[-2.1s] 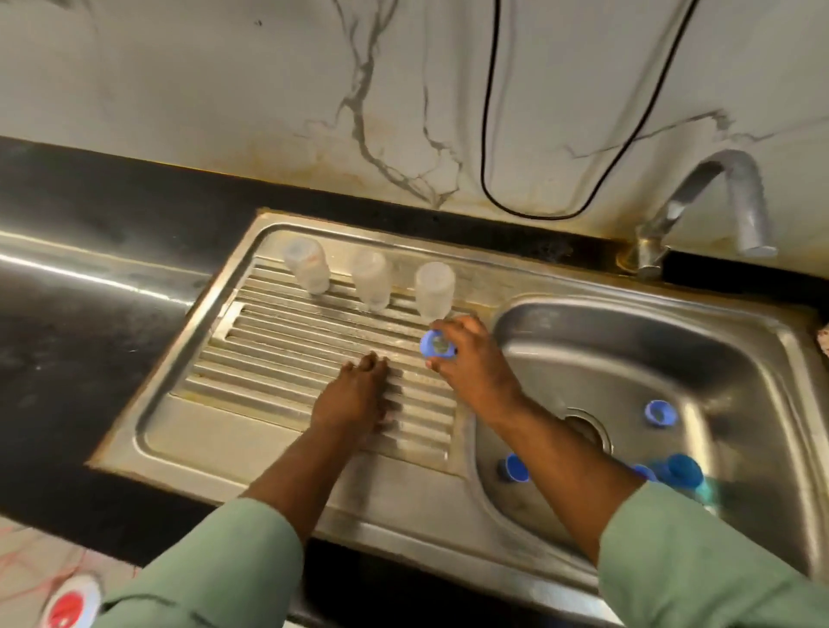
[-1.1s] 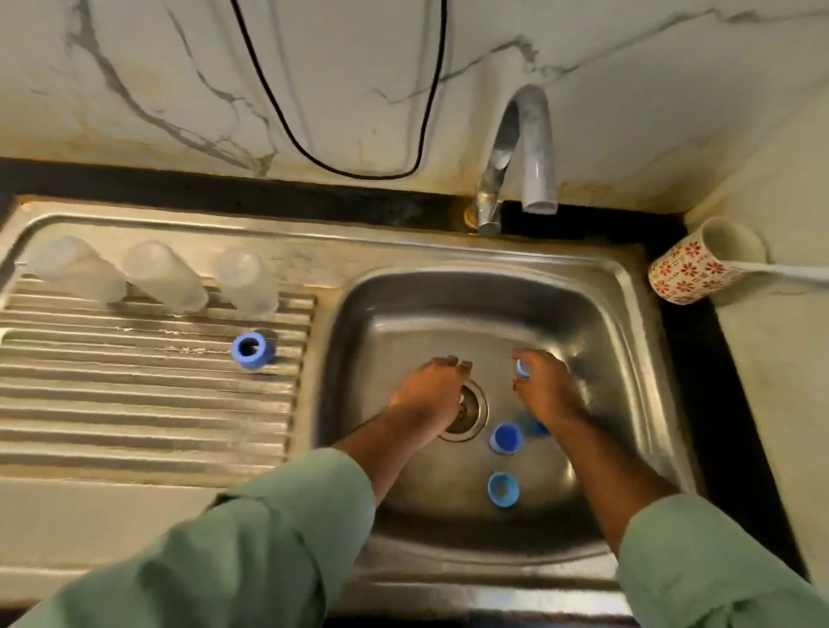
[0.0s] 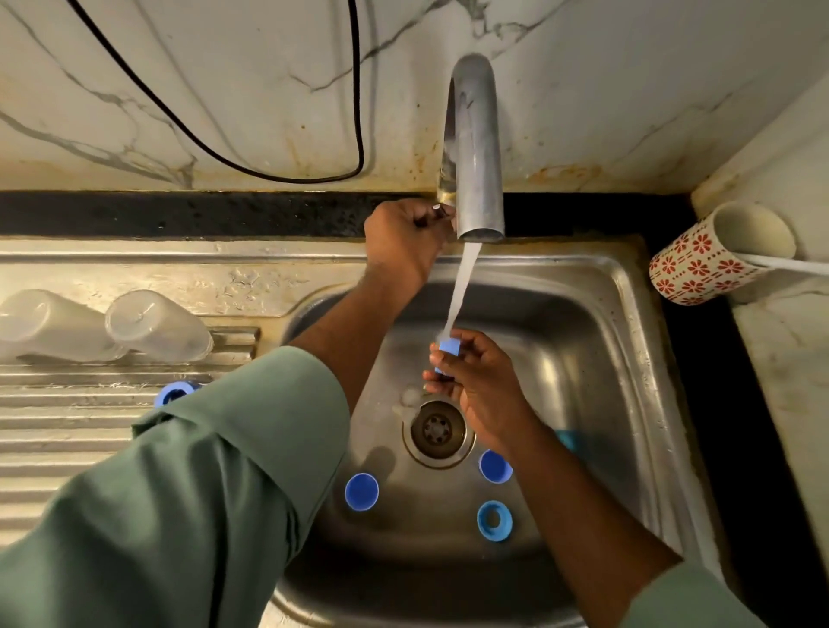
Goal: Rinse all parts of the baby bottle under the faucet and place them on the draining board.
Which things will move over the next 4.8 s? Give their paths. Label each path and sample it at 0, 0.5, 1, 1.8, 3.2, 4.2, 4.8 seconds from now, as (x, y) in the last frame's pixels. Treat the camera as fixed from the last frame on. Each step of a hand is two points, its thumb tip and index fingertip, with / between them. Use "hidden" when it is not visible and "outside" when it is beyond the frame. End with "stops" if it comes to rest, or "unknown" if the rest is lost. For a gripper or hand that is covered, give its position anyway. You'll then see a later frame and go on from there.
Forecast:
blue bottle collar ring: (448, 350) (452, 352) (445, 353) (444, 350) (448, 348) (452, 326) (437, 401)
metal faucet handle: (438, 210) (442, 212) (440, 213) (442, 213) (443, 213) (450, 214) (449, 229)
left hand: (449, 222)/(462, 227) (453, 228)/(452, 232) (450, 227)/(448, 231) (454, 225)/(452, 227) (453, 225)/(444, 231) (439, 231)/(436, 207) (215, 501)/(230, 446)
right hand: (432, 356)/(440, 338) (448, 329)/(436, 349) (445, 301)/(436, 323) (446, 326)/(445, 327) (464, 316)/(429, 328) (460, 314)/(456, 301) (417, 410)/(428, 396)

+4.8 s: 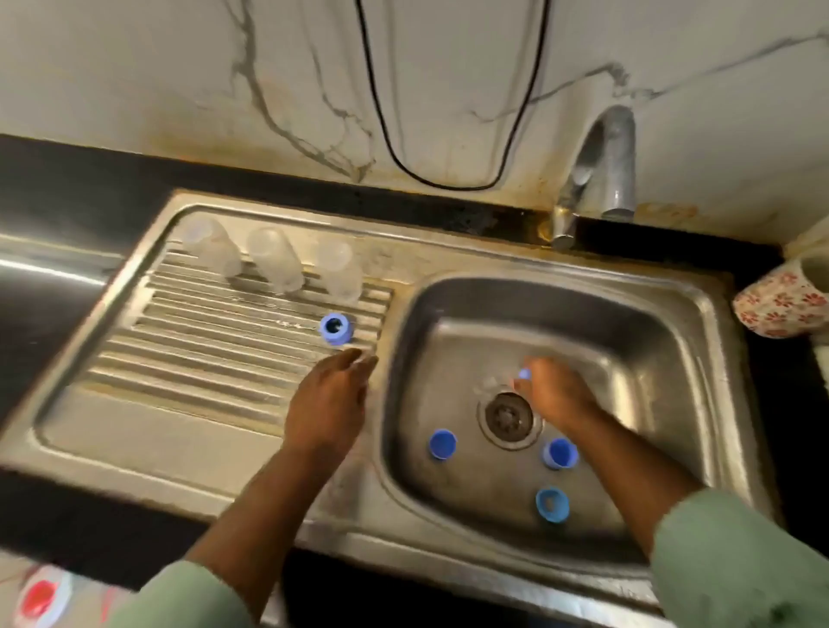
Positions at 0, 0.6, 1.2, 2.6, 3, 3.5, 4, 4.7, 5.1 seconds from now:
blue bottle collar ring: (525, 375) (319, 368) stops
light blue bottle collar ring: (552, 505) (552, 505) (552, 505) (534, 345) (537, 344) (537, 345) (524, 331) (524, 348) (527, 354)
metal faucet handle: (562, 237) (562, 237) (562, 237) (547, 222) (550, 225) (559, 231) stops
left hand: (356, 398)/(372, 362) (299, 423)/(301, 391) (466, 441)/(470, 435) (550, 226)/(551, 223) (563, 226)/(563, 220) (561, 223)/(552, 220) stops
right hand: (506, 379)/(515, 372) (312, 383)/(314, 343) (521, 487)/(505, 464) (515, 342)/(531, 323) (514, 338)/(527, 332) (524, 336)/(526, 327) (533, 308)/(517, 308) (529, 332)/(527, 327) (531, 310)/(522, 331)

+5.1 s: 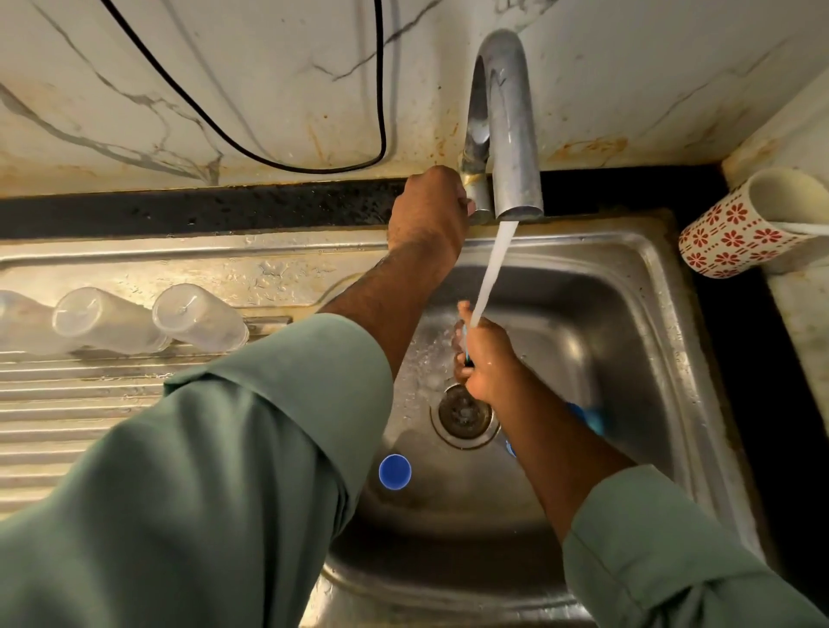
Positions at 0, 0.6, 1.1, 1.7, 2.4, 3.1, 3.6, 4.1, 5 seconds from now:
light blue bottle collar ring: (466, 352) (462, 345) (469, 339) (486, 304) (398, 377) (161, 502) (156, 496) (156, 496) hidden
clear silicone bottle nipple: (435, 380) (435, 380) (435, 380) (435, 380) (435, 380) (435, 380) (435, 380) (425, 386) (478, 335)
left hand: (467, 199)/(455, 192) (469, 196)/(455, 191) (466, 197)/(453, 190) (470, 220)/(471, 198) (160, 467)/(181, 426) (125, 511)/(136, 458) (279, 467)/(305, 438) (402, 396)/(410, 381) (450, 208)/(461, 203)
right hand: (461, 301)/(455, 329) (441, 356)/(446, 327) (476, 319)/(453, 324) (472, 303)/(477, 277) (365, 405)/(384, 374) (178, 528)/(136, 498) (397, 447)/(389, 432) (427, 407)/(428, 395) (463, 346)/(471, 311)

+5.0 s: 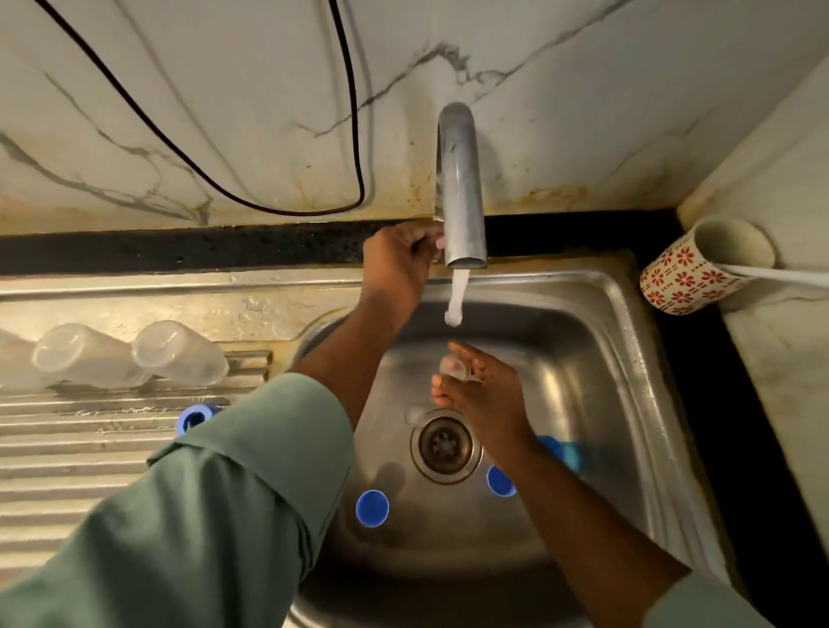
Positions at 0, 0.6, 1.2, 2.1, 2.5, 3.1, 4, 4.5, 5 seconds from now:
clear silicone bottle nipple: (453, 369) (450, 351) (449, 373) (437, 372) (438, 369) (454, 367) (338, 386) (129, 428) (133, 434)
metal faucet handle: (434, 245) (444, 245) (441, 245) (442, 243) (442, 244) (454, 241) (446, 252) stops
left hand: (421, 250)/(432, 246) (432, 244)/(438, 237) (426, 240)/(441, 237) (427, 242)/(439, 231) (426, 241)/(439, 234) (446, 248)/(450, 232) (174, 432)/(200, 387) (67, 492)/(88, 468) (257, 459)/(270, 455)
right hand: (437, 380)/(445, 346) (425, 368)/(433, 353) (439, 360)/(434, 361) (423, 377)/(442, 376) (417, 382)/(436, 367) (441, 374)/(444, 363) (315, 398)/(321, 386) (113, 426)/(124, 433) (341, 444)/(338, 451)

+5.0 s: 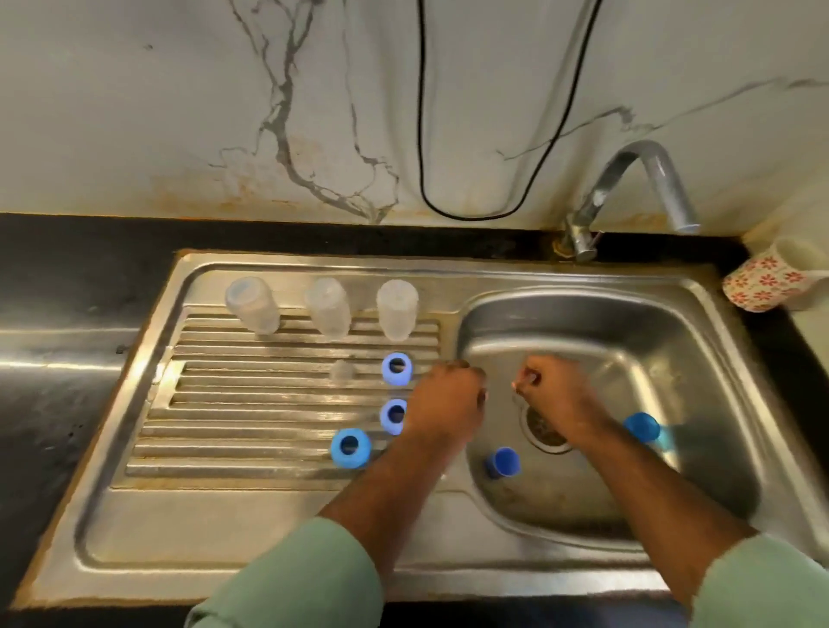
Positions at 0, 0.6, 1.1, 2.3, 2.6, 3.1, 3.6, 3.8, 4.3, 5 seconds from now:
clear silicone bottle nipple: hidden (515, 400) (570, 351) (568, 353) (566, 355) (559, 353) (556, 354) (561, 363) (574, 342) (584, 366)
left hand: (478, 383)/(476, 386) (514, 368)/(513, 351) (607, 265)/(597, 227) (578, 238)/(576, 236) (579, 239)/(574, 233) (576, 238)/(574, 234) (572, 240)/(570, 232) (577, 242)/(572, 233) (585, 246)/(592, 245) (534, 367)/(537, 344)
right hand: (517, 388)/(520, 391) (524, 402)/(517, 388) (579, 356)/(576, 335) (569, 351)/(565, 344) (568, 352)/(564, 343) (556, 359)/(555, 344) (558, 364)/(555, 357) (568, 371)/(562, 354) (581, 338)/(574, 341) (583, 366)/(587, 361)

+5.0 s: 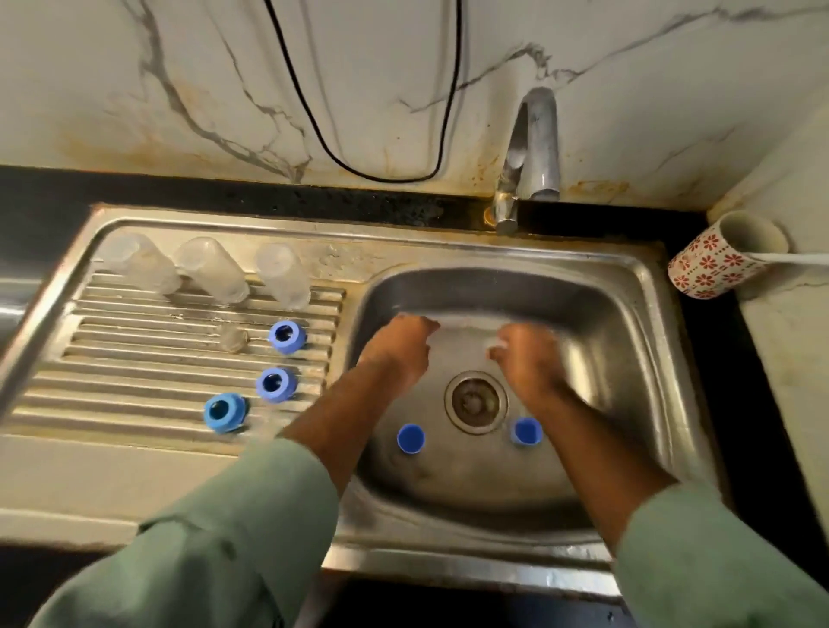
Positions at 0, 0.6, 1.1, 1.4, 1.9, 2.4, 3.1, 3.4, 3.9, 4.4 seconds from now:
clear silicone bottle nipple: (497, 346) (230, 352) (202, 372) stops
clear silicone bottle nipple: hidden hidden hidden hidden (468, 399) (477, 376) (500, 312) (496, 303) (480, 332) (480, 332)
metal faucet handle: (505, 224) (505, 224) (505, 224) (505, 224) (505, 224) (505, 224) (497, 213) stops
left hand: (424, 343)/(437, 319) (166, 402)/(186, 377) (130, 396)/(155, 386) (269, 374)/(281, 372) (431, 380)/(441, 372) (449, 362)/(450, 348) (505, 217)/(495, 213) (492, 206)/(502, 196) (490, 215)/(502, 215) (489, 213)/(501, 212)
right hand: (490, 345)/(497, 340) (227, 363)/(201, 344) (210, 377)/(197, 364) (366, 379)/(358, 374) (467, 395)/(465, 391) (485, 373)/(472, 357) (499, 316)/(500, 306) (486, 312)/(494, 301) (483, 334)/(485, 321) (476, 331)/(476, 317)

